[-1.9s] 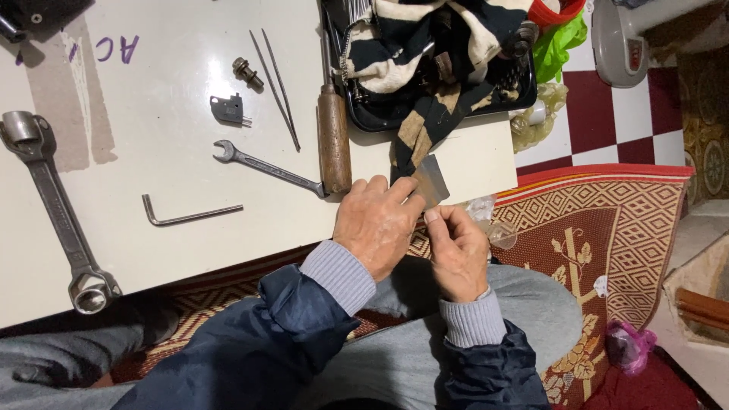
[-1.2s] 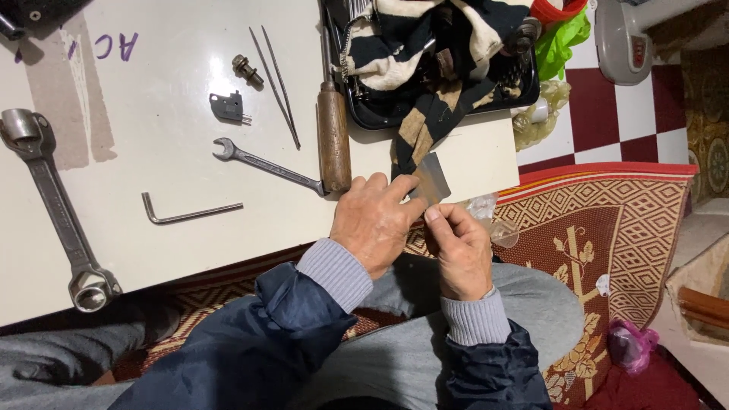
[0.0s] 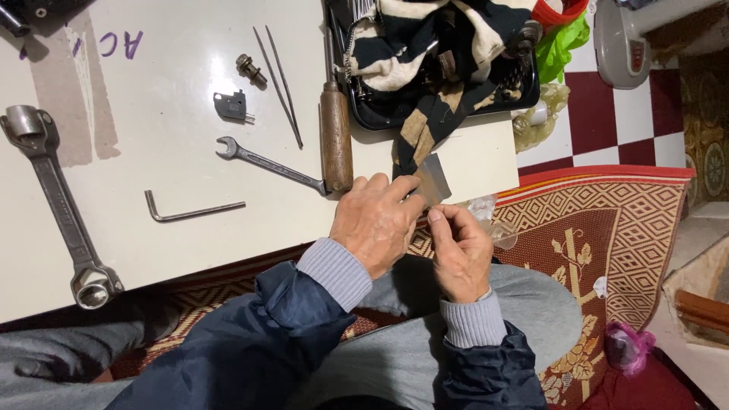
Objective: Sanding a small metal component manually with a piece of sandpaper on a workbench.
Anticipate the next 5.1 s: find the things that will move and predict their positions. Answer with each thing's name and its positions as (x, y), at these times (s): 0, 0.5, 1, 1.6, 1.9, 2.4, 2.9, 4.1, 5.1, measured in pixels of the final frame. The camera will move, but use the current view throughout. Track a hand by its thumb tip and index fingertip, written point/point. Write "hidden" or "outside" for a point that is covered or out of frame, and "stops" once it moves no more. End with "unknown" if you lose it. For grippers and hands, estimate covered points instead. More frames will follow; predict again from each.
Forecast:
small round metal component: (429, 213) (432, 210) (430, 207) (429, 207) (427, 209) (428, 210) (430, 207) (443, 207) (447, 206)
right hand: (433, 212)/(427, 212) (431, 211)/(431, 211) (434, 210)/(434, 209) (431, 211)/(432, 210) (428, 212)/(429, 209) (430, 212)/(430, 208) (432, 210)/(432, 209) (450, 211)/(443, 210) (459, 208)/(445, 208)

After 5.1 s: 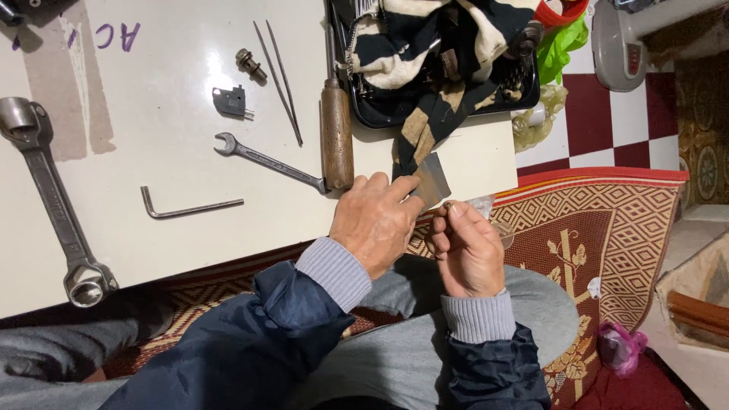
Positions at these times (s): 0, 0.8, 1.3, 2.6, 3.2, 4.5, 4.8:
small round metal component: (447, 205) (430, 206) stops
right hand: (459, 207)/(445, 207) (429, 209)/(431, 207) (430, 210)/(428, 207) (437, 206)/(435, 202) (431, 206)/(428, 206) stops

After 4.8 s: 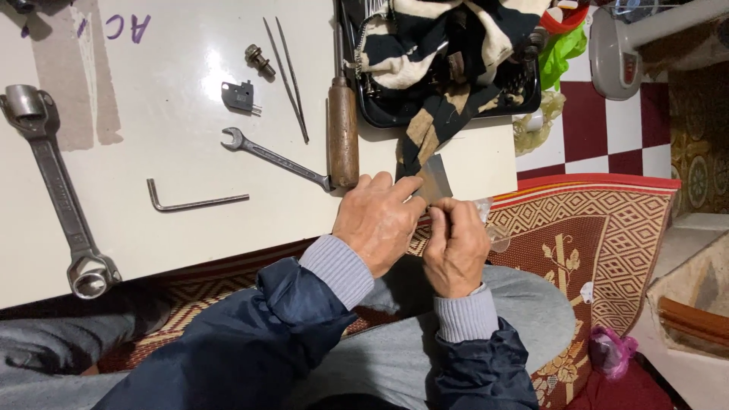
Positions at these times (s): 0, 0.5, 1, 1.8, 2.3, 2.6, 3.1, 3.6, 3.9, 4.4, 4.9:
small round metal component: (431, 205) (430, 204) (431, 203) (459, 202) (466, 208) (458, 204) (433, 202) (430, 202) (435, 203) (444, 206) (454, 208)
right hand: (434, 207)/(433, 206) (433, 206)/(431, 207) (433, 206)/(434, 208) (469, 203)/(461, 205) (473, 204)/(464, 208) (468, 201)/(461, 204) (440, 197)/(438, 205) (439, 200)/(435, 207) (436, 199)/(433, 206) (442, 201)/(436, 209) (462, 201)/(453, 210)

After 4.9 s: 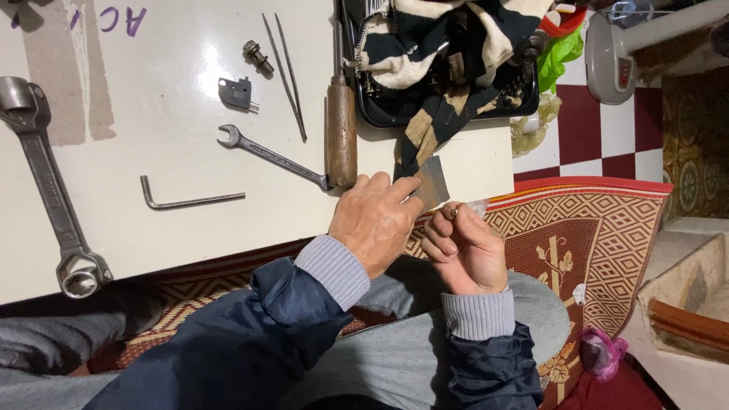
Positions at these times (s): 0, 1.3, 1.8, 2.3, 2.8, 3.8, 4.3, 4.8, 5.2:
small round metal component: (454, 212) (427, 205) hidden hidden hidden hidden (453, 208) (458, 208) hidden
right hand: (462, 204)/(454, 214) (430, 207)/(428, 208) (438, 204)/(434, 204) (441, 204)/(438, 204) (436, 205)/(433, 208) (432, 205)/(431, 208) (461, 205)/(454, 210) (470, 201)/(462, 210) (448, 197)/(445, 204)

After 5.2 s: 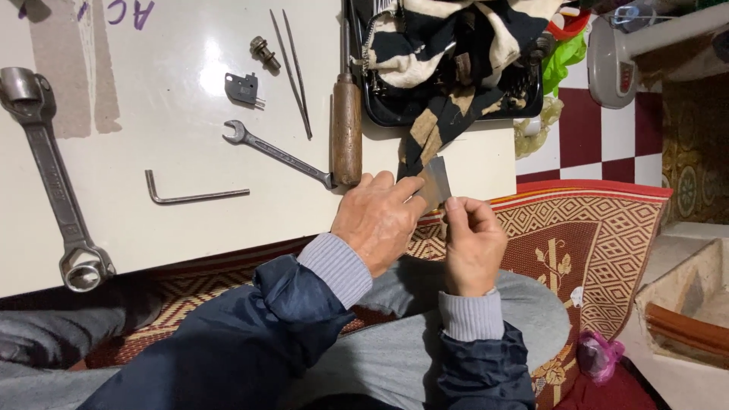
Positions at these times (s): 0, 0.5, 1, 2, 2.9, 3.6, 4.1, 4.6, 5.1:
small round metal component: hidden hidden hidden hidden (448, 209) (435, 206) stops
right hand: (451, 200)/(448, 207) (433, 205)/(431, 210) (438, 203)/(435, 210) (434, 206)/(430, 212) (462, 208)/(451, 204) (438, 207)/(436, 202) (438, 208)/(435, 204) (440, 206)/(438, 202) (434, 210)/(434, 209)

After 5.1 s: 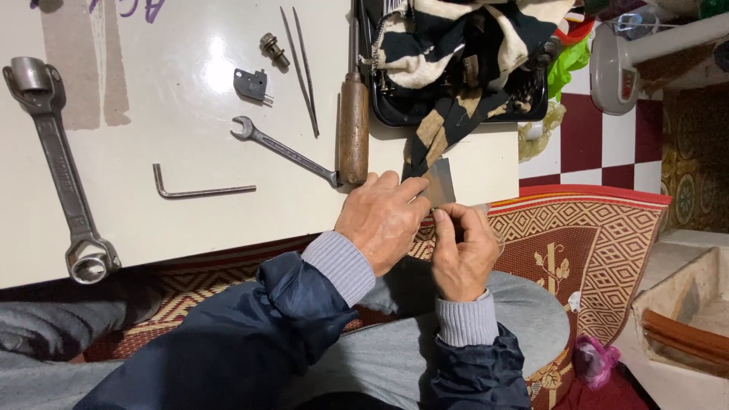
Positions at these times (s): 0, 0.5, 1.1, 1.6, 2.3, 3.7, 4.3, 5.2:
small round metal component: (434, 208) (439, 205) (438, 206) (460, 207) (452, 205) (433, 209) stops
right hand: (437, 211)/(437, 210) (444, 207)/(443, 206) (444, 208)/(441, 206) (469, 208)/(462, 208) (464, 202)/(458, 208) (438, 211)/(436, 208) stops

